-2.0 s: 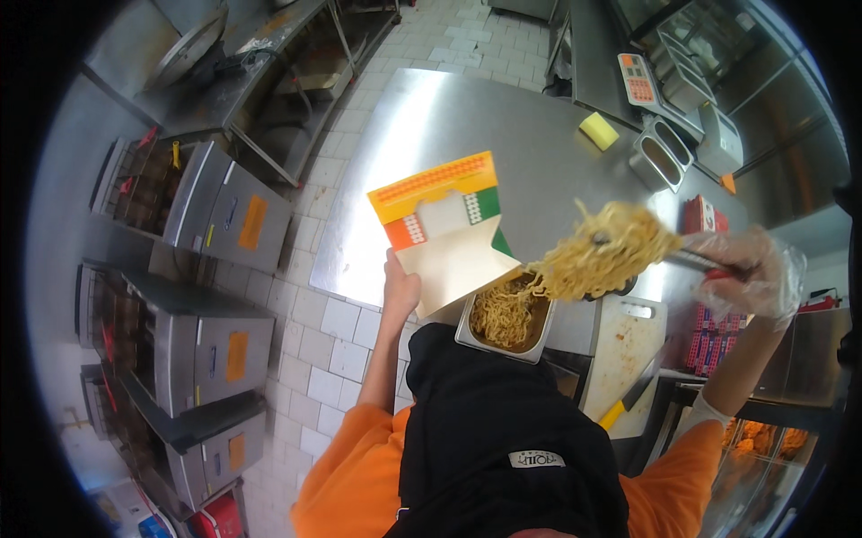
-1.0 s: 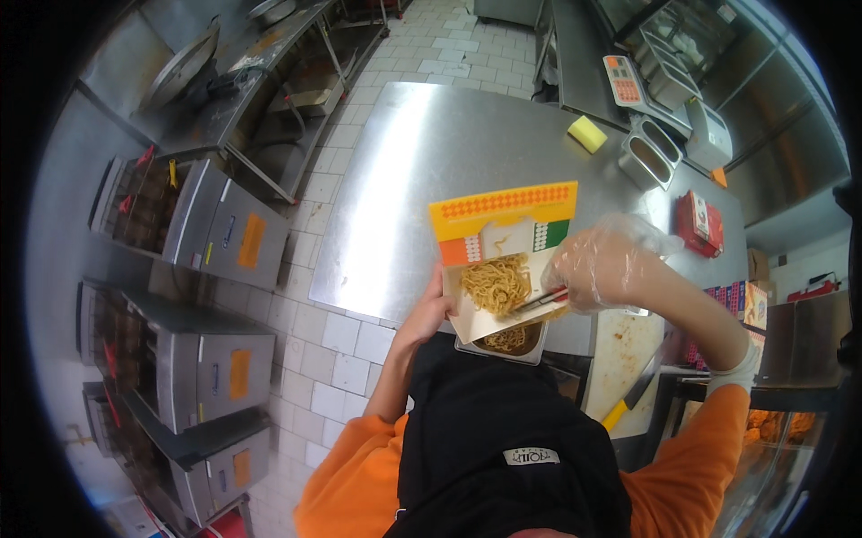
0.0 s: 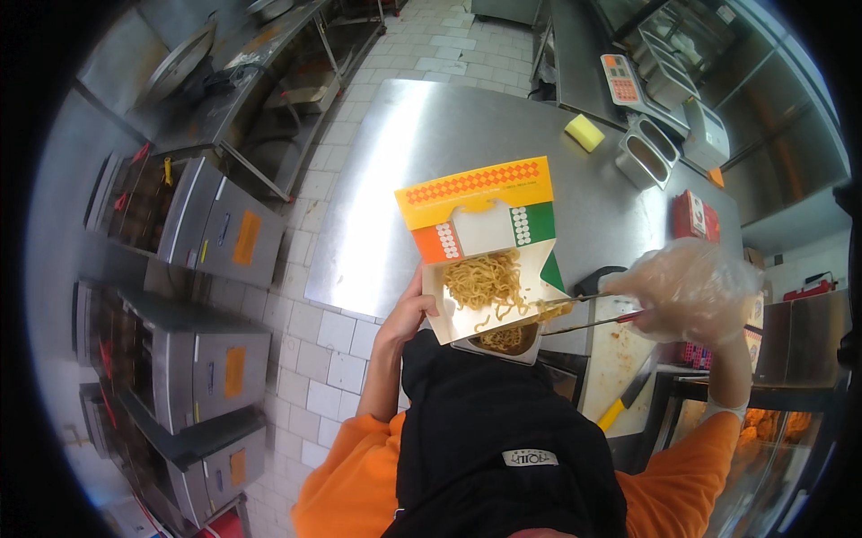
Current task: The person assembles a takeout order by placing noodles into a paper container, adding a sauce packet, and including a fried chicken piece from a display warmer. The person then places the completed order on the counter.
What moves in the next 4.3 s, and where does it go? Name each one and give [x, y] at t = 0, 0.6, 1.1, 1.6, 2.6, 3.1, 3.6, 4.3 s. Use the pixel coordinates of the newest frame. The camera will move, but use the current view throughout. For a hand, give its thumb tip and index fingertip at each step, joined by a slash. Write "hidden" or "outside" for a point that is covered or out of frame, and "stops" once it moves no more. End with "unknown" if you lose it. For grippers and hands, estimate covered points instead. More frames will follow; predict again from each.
yellow, orange and green paper takeout box: [488, 258] [494, 275] [473, 268] [398, 248] [508, 221] [507, 226] stops
metal tongs with red handles: [593, 311] [576, 271] [561, 285] [597, 278] [546, 317] [546, 304] [500, 338] [509, 327]
clump of fried noodles: [483, 281] [478, 297] [457, 287] [403, 270] [497, 244] [494, 251] [494, 251] [487, 251]
left hand: [435, 310]/[437, 253] [434, 311]/[440, 255] [419, 310]/[422, 257] [373, 300]/[366, 258] [464, 243]/[488, 236] [466, 249]/[487, 243] [465, 252]/[482, 247] [460, 254]/[477, 249]
right hand: [633, 308]/[616, 284] [627, 286]/[617, 258] [606, 306]/[587, 274] [629, 313]/[618, 270] [565, 321]/[569, 317] [559, 313]/[562, 305] [520, 343]/[518, 336] [524, 340]/[517, 332]

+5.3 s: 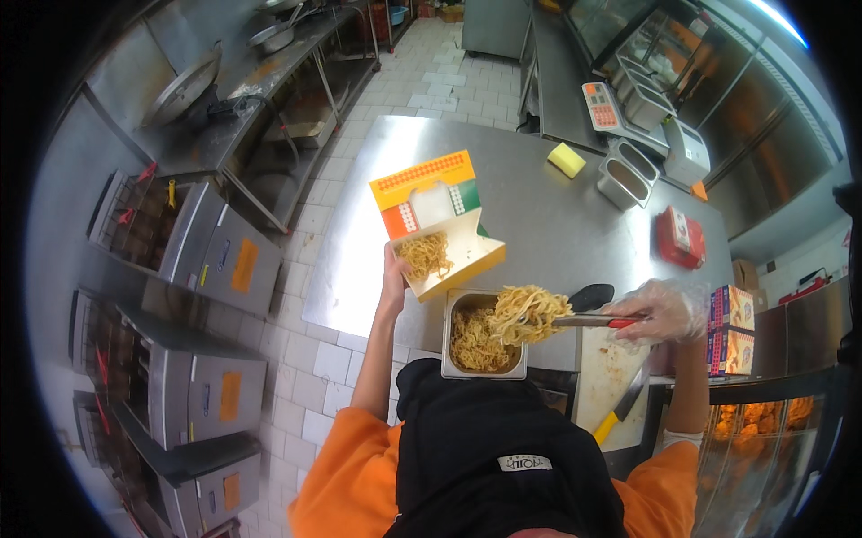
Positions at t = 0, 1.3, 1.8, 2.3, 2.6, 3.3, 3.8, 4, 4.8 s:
yellow, orange and green paper takeout box: [435, 229] [486, 260] [487, 265] [490, 268] [495, 272] [421, 266] [396, 259] [397, 259] [474, 281]
metal tongs with red handles: [582, 320] [539, 258] [560, 268] [535, 294] [531, 292] [608, 266] [516, 338] [547, 330] [528, 305]
clump of fried noodles: [528, 315] [505, 288] [501, 291] [477, 301] [477, 306] [418, 295] [400, 288] [401, 288] [457, 308]
left hand: [407, 265]/[404, 240] [440, 286]/[453, 254] [443, 294]/[453, 258] [441, 302]/[448, 255] [441, 302]/[452, 261] [388, 299]/[393, 274] [371, 299]/[372, 275] [373, 297]/[372, 273] [423, 308]/[433, 270]
right hand: [617, 338]/[601, 313] [585, 252]/[586, 247] [615, 252]/[609, 240] [590, 288]/[575, 278] [585, 284]/[563, 270] [664, 296]/[650, 266] [545, 348]/[542, 337] [588, 346]/[579, 330] [584, 325]/[571, 295]

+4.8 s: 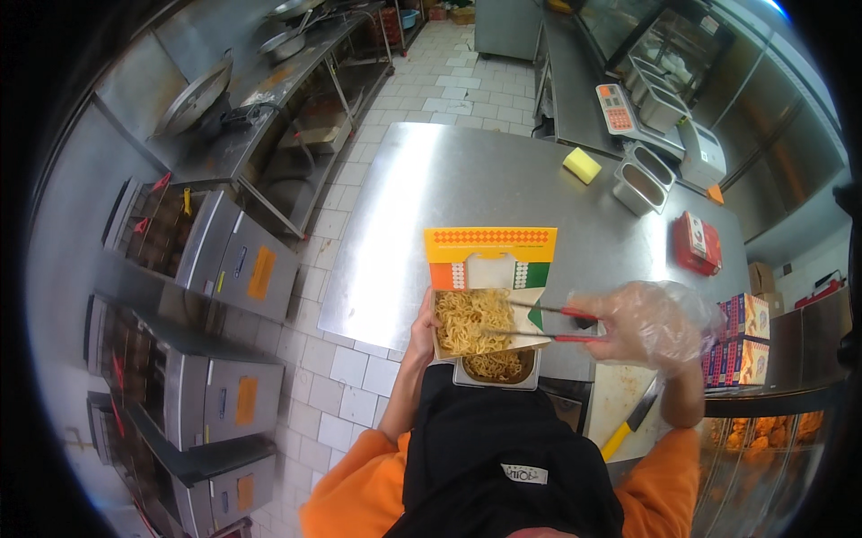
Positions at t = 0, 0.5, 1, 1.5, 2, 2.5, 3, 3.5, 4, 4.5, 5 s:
yellow, orange and green paper takeout box: [489, 293] [492, 299] [402, 247] [543, 232] [653, 469] outside outside outside outside outside outside
metal tongs with red handles: [541, 321] [603, 284] [534, 332] hidden hidden hidden hidden hidden hidden hidden hidden
clump of fried noodles: [471, 320] [478, 327] [405, 280] [524, 262] [622, 465] outside outside outside outside outside outside
left hand: [438, 320]/[448, 282] [442, 322]/[453, 289] [376, 295]/[374, 268] [494, 245]/[513, 236] [615, 440]/[635, 421] outside unknown
right hand: [596, 342]/[584, 311] [674, 329]/[656, 284] [545, 347]/[550, 346] [578, 315]/[580, 307] [623, 501]/[641, 501] outside outside outside outside unknown

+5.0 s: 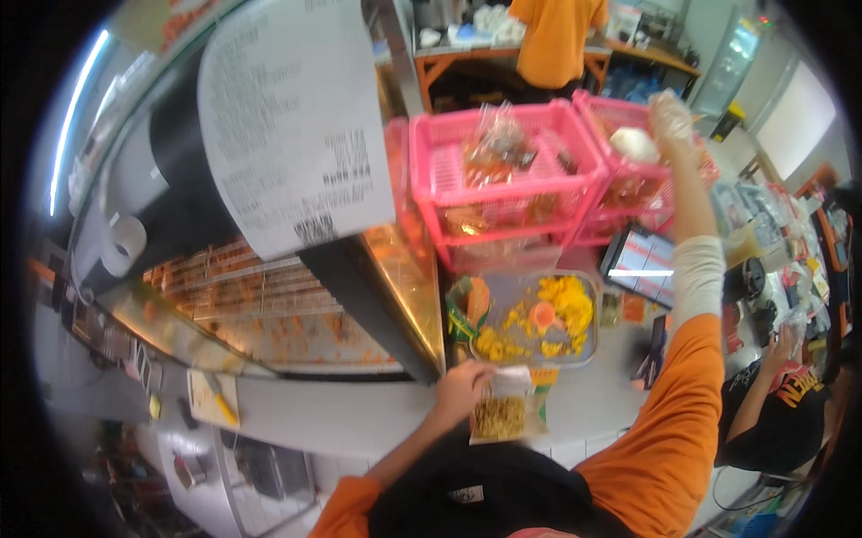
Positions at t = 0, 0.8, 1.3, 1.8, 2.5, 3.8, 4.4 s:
clear packet of orange sauce: hidden [508, 420] [495, 451] [436, 422] [432, 410] outside outside
left hand: [489, 375]/[494, 366] [523, 433]/[525, 410] [507, 459]/[505, 447] [443, 422]/[436, 415] [421, 408]/[415, 404] outside outside
right hand: [658, 110]/[655, 105] [517, 418]/[527, 409] [518, 452]/[522, 450] [546, 400]/[560, 395] [553, 408]/[555, 401] outside outside

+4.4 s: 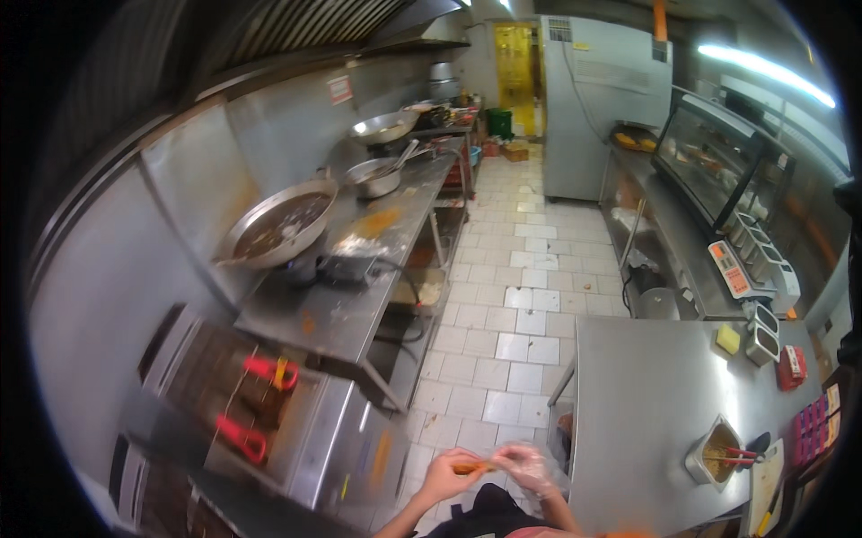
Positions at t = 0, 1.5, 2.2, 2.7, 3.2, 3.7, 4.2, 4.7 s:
clear packet of orange sauce: [474, 467] [516, 148] [467, 130] [450, 134] [447, 129] [452, 128] [457, 129] [459, 140]
gray-handled scissors: hidden [441, 136] [441, 136] [443, 141] [456, 121] [458, 125] [458, 123] [452, 135]
left hand: [484, 471]/[480, 462] [521, 147]/[520, 147] [469, 128]/[467, 131] [450, 131]/[450, 135] [448, 127]/[448, 130] [455, 126]/[454, 129] [460, 127]/[458, 129] [460, 138]/[458, 142]
right hand: [494, 460]/[494, 460] [520, 145]/[522, 146] [462, 136]/[461, 138] [444, 149]/[442, 151] [463, 130]/[462, 134] [467, 135]/[466, 136] [466, 132]/[466, 134] [458, 141]/[455, 143]

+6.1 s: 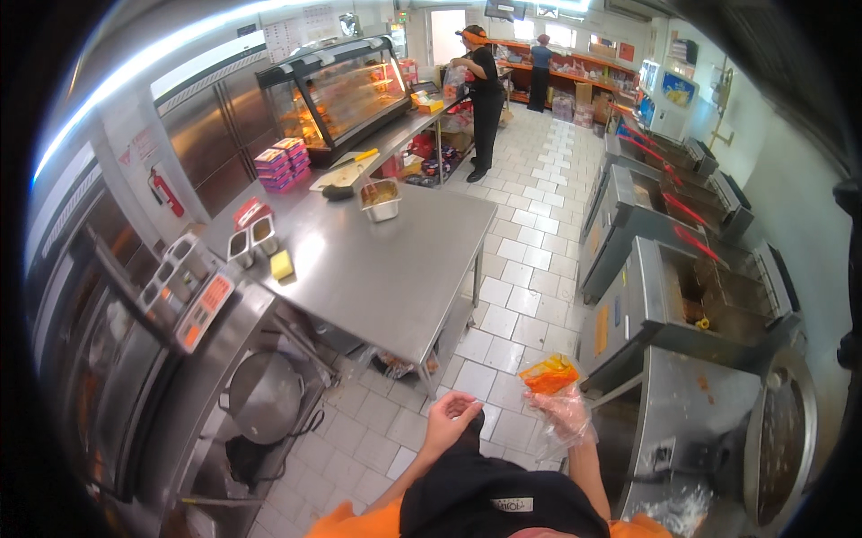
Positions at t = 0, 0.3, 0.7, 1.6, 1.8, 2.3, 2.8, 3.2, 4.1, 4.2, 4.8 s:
clear packet of orange sauce: [550, 375] [560, 268] [535, 176] [443, 134] [434, 117] [430, 106] stops
left hand: [481, 406]/[475, 397] [544, 281]/[541, 273] [533, 182]/[528, 185] [448, 134]/[442, 136] [437, 119]/[429, 119] [430, 108]/[426, 110] [438, 111]/[438, 114] [435, 108]/[438, 113] stops
right hand: [536, 396]/[544, 370] [556, 278]/[561, 262] [537, 180]/[531, 175] [448, 134]/[438, 135] [438, 118]/[429, 119] [433, 105]/[429, 105] [439, 107]/[438, 111] [437, 108]/[437, 111] [432, 113]/[437, 115] [432, 113]/[435, 117] [434, 105]/[434, 109]

